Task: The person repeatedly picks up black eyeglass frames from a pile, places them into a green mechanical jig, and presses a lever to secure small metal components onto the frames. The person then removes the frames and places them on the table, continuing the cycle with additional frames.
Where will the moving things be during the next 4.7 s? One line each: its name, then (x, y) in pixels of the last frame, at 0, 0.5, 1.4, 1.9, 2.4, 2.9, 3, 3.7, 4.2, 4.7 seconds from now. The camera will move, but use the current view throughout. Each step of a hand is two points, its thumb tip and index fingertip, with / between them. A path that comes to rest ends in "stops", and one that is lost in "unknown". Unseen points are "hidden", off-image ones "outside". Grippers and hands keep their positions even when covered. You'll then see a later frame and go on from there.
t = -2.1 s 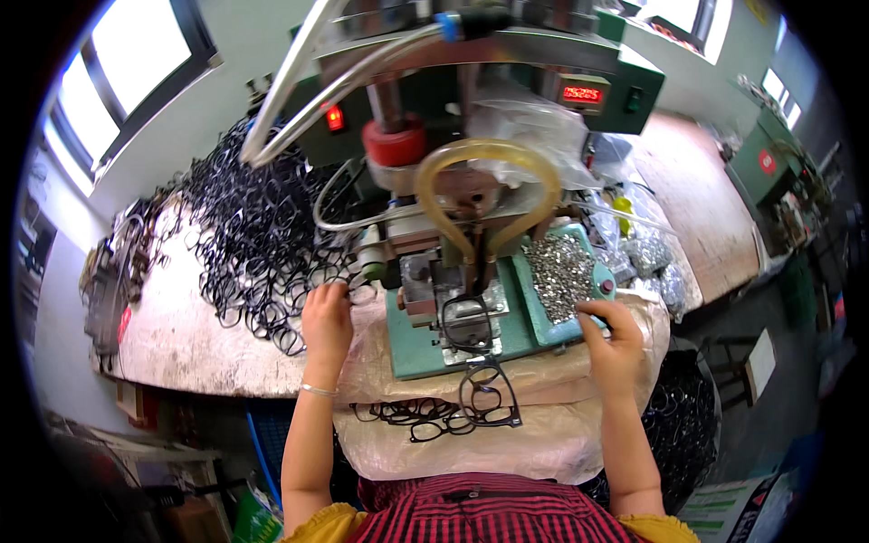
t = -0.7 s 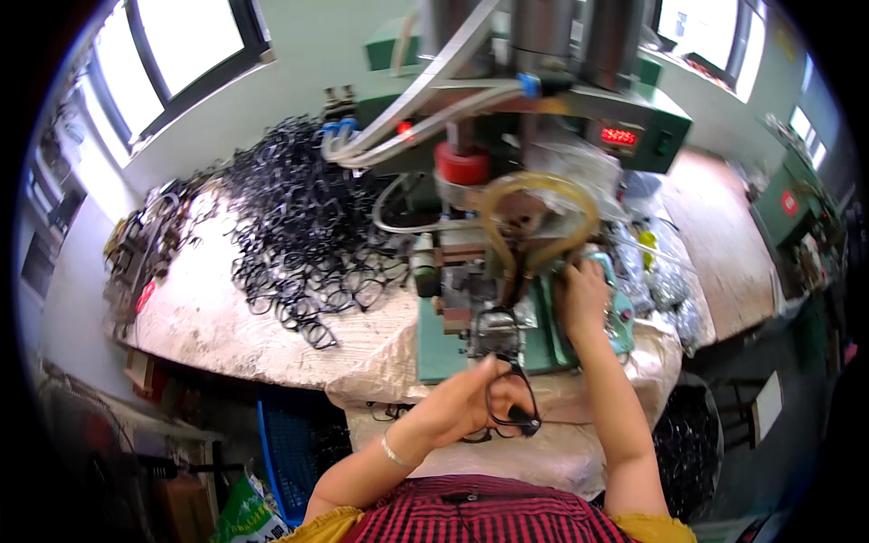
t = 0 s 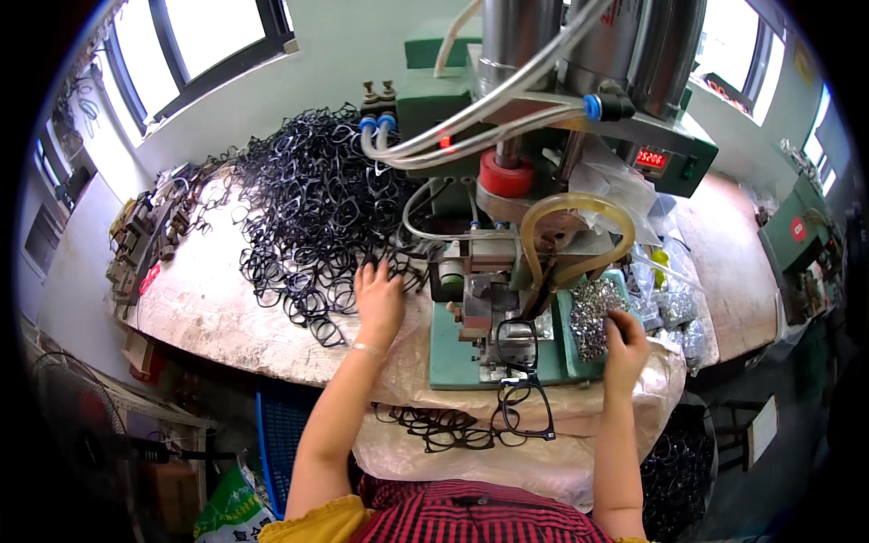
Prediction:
black eyeglass frame: hidden (374, 283) (521, 381) (523, 381) (525, 380) (525, 380) (525, 380) hidden hidden hidden
black eyeglass frame: hidden hidden hidden hidden hidden (378, 285) (376, 294) (527, 383) (520, 378) (520, 378)
left hand: (397, 288)/(396, 284) (378, 292)/(371, 280) (508, 394)/(527, 378) (581, 474)/(605, 444) (571, 465)/(613, 465) (372, 295)/(388, 290) (379, 303)/(392, 300) (524, 401)/(537, 382) (490, 401)/(497, 380) (405, 293)/(393, 282)
right hand: (608, 323)/(611, 315) (548, 309)/(558, 295) (599, 328)/(603, 316) (629, 307)/(627, 297) (617, 303)/(617, 289) (570, 321)/(572, 304) (552, 315)/(563, 291) (594, 324)/(601, 309) (602, 313)/(605, 307) (589, 311)/(592, 296)

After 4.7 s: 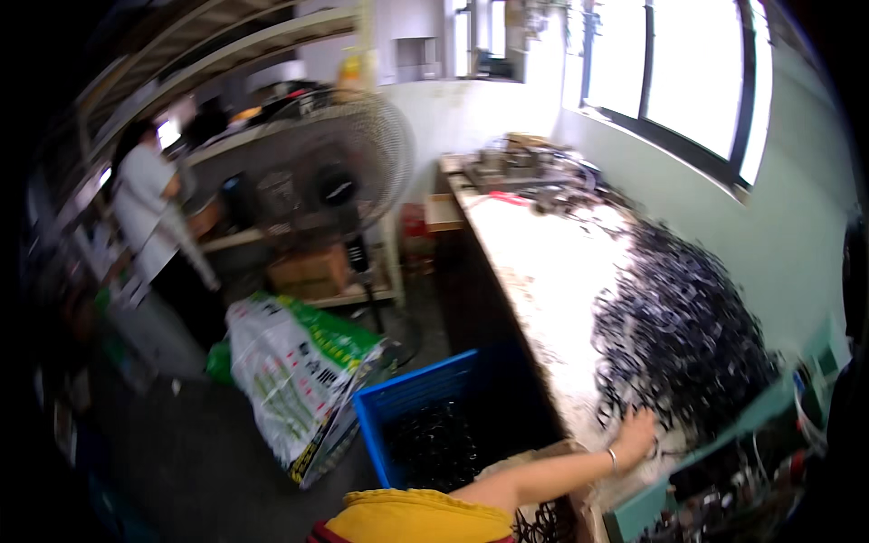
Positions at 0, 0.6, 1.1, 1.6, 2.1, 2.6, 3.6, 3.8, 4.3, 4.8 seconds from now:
black eyeglass frame: hidden hidden (743, 475) outside outside outside outside outside hidden hidden
black eyeglass frame: hidden hidden hidden hidden hidden hidden (668, 390) (656, 408) (714, 425) (749, 468)
black eyeglass frame: hidden hidden hidden hidden hidden hidden hidden hidden (650, 472) (680, 505)
left hand: (645, 441)/(647, 426) (645, 451)/(652, 446) (730, 479)/(737, 474) outside outside (646, 428)/(649, 409) (664, 381)/(673, 378) (668, 383)/(674, 387) (718, 419)/(726, 406) (759, 433)/(758, 445)
right hand: outside outside (709, 532)/(731, 524) outside outside outside (707, 533)/(725, 527) (711, 531)/(729, 524) (703, 529)/(728, 525) (704, 529)/(726, 528)

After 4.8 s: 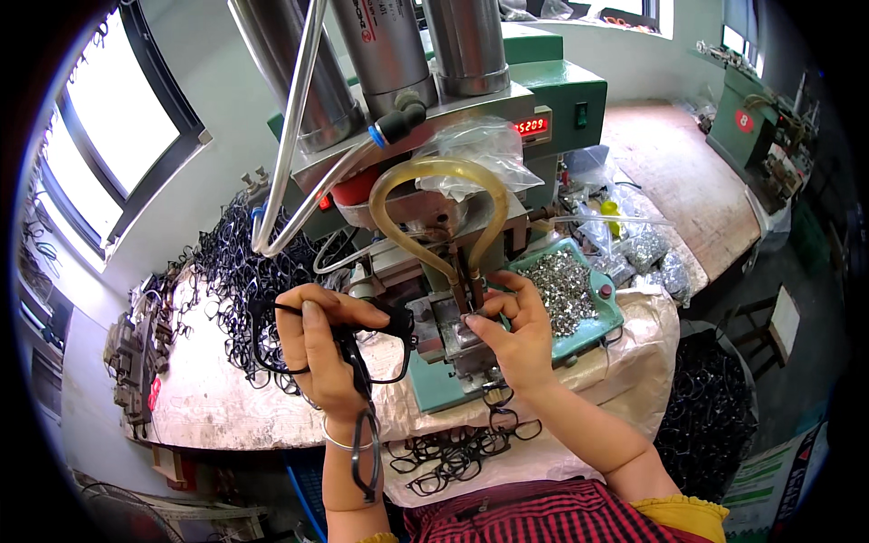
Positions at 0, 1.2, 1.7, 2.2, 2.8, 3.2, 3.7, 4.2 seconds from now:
black eyeglass frame: (333, 342) (489, 382) (485, 380) (485, 380) (485, 380) hidden hidden hidden
black eyeglass frame: (364, 432) (443, 391) (490, 399) (487, 399) (488, 403) (383, 429) (357, 359) (367, 415)
left hand: (304, 304)/(327, 298) (489, 340)/(501, 354) (335, 409)/(330, 396) (494, 410)/(468, 382) (506, 404)/(513, 396) (419, 416)/(427, 406) (352, 337)/(350, 307) (335, 336)/(341, 312)
right hand: (470, 321)/(491, 278) (552, 299)/(555, 296) (585, 290)/(584, 283) (595, 317)/(595, 309) (486, 309)/(497, 279) (470, 323)/(484, 282) (532, 291)/(534, 281) (565, 282)/(567, 277)

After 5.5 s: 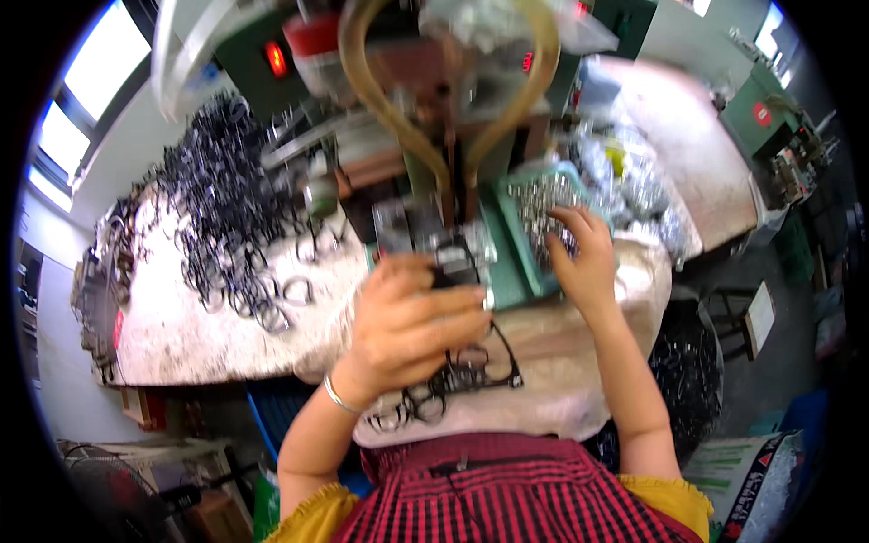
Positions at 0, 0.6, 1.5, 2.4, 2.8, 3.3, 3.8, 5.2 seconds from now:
black eyeglass frame: (282, 289) (282, 289) (282, 289) (470, 312) (473, 309) (473, 309) (473, 309) hidden
black eyeglass frame: hidden hidden hidden hidden (269, 312) (269, 312) (262, 310) (312, 248)
bunch of black eyeglass frames: (424, 390) (400, 390) hidden hidden hidden hidden hidden hidden
left hand: (471, 335)/(480, 317) (465, 395)/(470, 384) (275, 288)/(265, 292) (459, 342)/(471, 321) (447, 378)/(446, 372) (330, 436)/(324, 421) (258, 287)/(258, 283) (320, 204)/(307, 247)
right hand: (560, 235)/(565, 210) (552, 217)/(552, 212) (485, 232)/(491, 201) (583, 200)/(593, 175) (504, 375)/(499, 369) (463, 380)/(461, 376) (512, 370)/(514, 367) (457, 238)/(473, 186)

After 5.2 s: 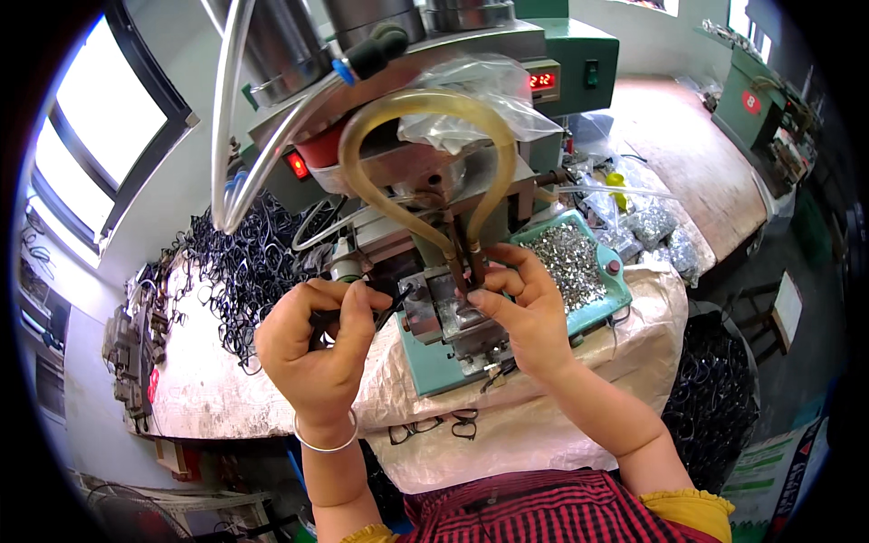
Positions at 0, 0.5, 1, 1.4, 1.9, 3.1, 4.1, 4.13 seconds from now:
black eyeglass frame: (356, 315) (488, 350) (500, 352) (500, 360) (500, 360) (500, 360) hidden hidden
black eyeglass frame: hidden hidden hidden hidden (312, 320) (298, 325) (491, 362) (490, 363)
left hand: (361, 281)/(353, 316) (535, 393)/(514, 399) (519, 405)/(506, 397) (281, 375)/(283, 367) (323, 330)/(316, 332) (301, 292)/(345, 279) (494, 343)/(513, 361) (493, 344)/(512, 363)
right hand: (479, 296)/(490, 248) (583, 245)/(594, 210) (508, 412)/(505, 405) (507, 417)/(508, 412) (591, 342)/(589, 334) (478, 293)/(490, 246) (534, 249)/(537, 245) (532, 247)/(535, 242)

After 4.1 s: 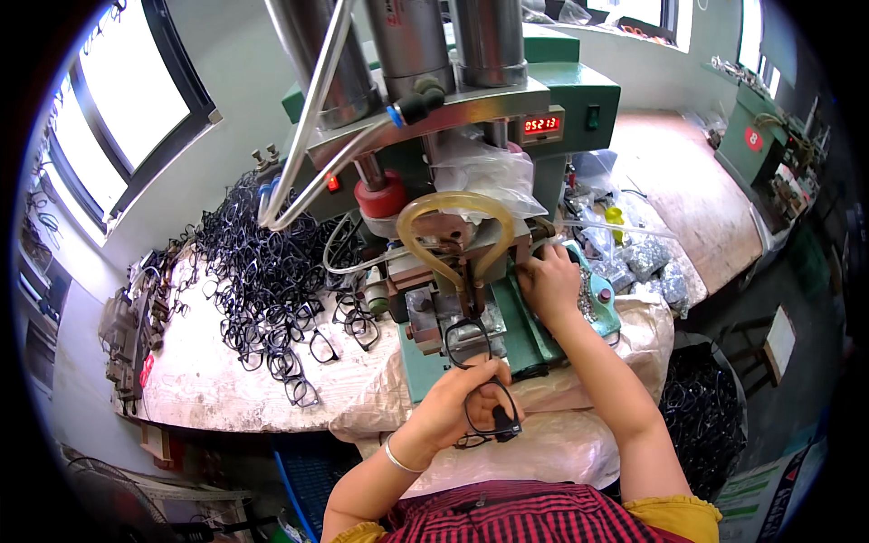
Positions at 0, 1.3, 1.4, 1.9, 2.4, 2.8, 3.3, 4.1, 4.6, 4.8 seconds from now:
black eyeglass frame: (314, 335) (329, 339) (338, 353) (389, 363) (487, 377) (470, 381) stops
black eyeglass frame: hidden hidden hidden hidden (321, 354) (321, 354) (329, 362) (331, 363) (346, 373) (336, 303)
left hand: (484, 360)/(501, 379) (352, 347)/(318, 331) (350, 356)/(339, 351) (419, 355)/(423, 346) (486, 391)/(494, 375) (448, 541)/outside (324, 359)/(325, 340) (342, 353)/(342, 343) (352, 354)/(350, 343) (363, 318)/(356, 304)
right hand: (526, 274)/(529, 270) (497, 309)/(499, 295) (490, 310)/(499, 284) (497, 325)/(502, 288) (537, 302)/(538, 293) (602, 290)/(602, 283) (573, 304)/(573, 296) (482, 310)/(494, 289) (557, 297)/(557, 288) (568, 293)/(568, 288)

